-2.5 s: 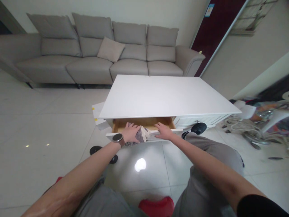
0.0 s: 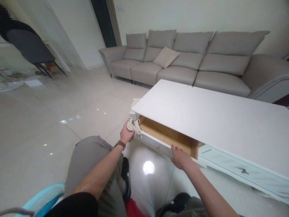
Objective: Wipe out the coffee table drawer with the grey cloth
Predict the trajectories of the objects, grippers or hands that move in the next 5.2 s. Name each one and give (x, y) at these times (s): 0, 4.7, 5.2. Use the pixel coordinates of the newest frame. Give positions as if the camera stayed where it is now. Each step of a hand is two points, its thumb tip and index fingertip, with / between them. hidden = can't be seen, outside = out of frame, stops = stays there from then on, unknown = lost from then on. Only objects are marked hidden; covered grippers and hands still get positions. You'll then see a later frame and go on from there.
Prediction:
grey and cream patterned cloth: (134, 127) hidden (131, 133)
right hand: (173, 158)/(171, 147) (176, 147)/(175, 146) (178, 149)/(174, 146)

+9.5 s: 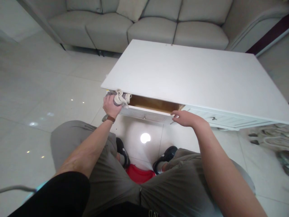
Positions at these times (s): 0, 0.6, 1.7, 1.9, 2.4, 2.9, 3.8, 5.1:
grey and cream patterned cloth: (120, 99) (122, 98) (161, 113) (137, 106) (137, 104) (181, 117) (149, 109) (148, 112)
left hand: (122, 102)/(116, 97) (123, 104)/(119, 100) (157, 121)/(161, 115) (134, 115)/(134, 108) (138, 112)/(137, 105) (183, 124)/(190, 118) (144, 115)/(146, 106) (145, 108)/(153, 108)
right hand: (174, 118)/(171, 115) (171, 117)/(168, 115) (175, 110)/(173, 113) (174, 111)/(172, 113) (178, 111)/(175, 110) (183, 104)/(181, 104) (184, 108)/(181, 107) (153, 110)/(151, 106)

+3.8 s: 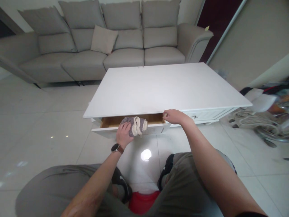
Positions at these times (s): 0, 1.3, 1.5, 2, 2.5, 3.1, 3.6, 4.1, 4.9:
grey and cream patterned cloth: (136, 126) (133, 131) (137, 134) (135, 131) (130, 115) (147, 102) (157, 101) (161, 98) (162, 98)
left hand: (133, 134)/(133, 124) (131, 127)/(139, 125) (129, 129)/(139, 128) (129, 138)/(132, 133) (116, 114)/(117, 110) (116, 132)/(120, 113) (110, 132)/(116, 112) (112, 132)/(117, 111) unknown
right hand: (165, 117)/(163, 117) (135, 129)/(134, 124) (138, 131)/(137, 125) (138, 128)/(137, 120) (136, 111)/(141, 102) (154, 104)/(164, 96) (165, 100)/(170, 92) (145, 108)/(146, 104) (152, 99)/(154, 97)

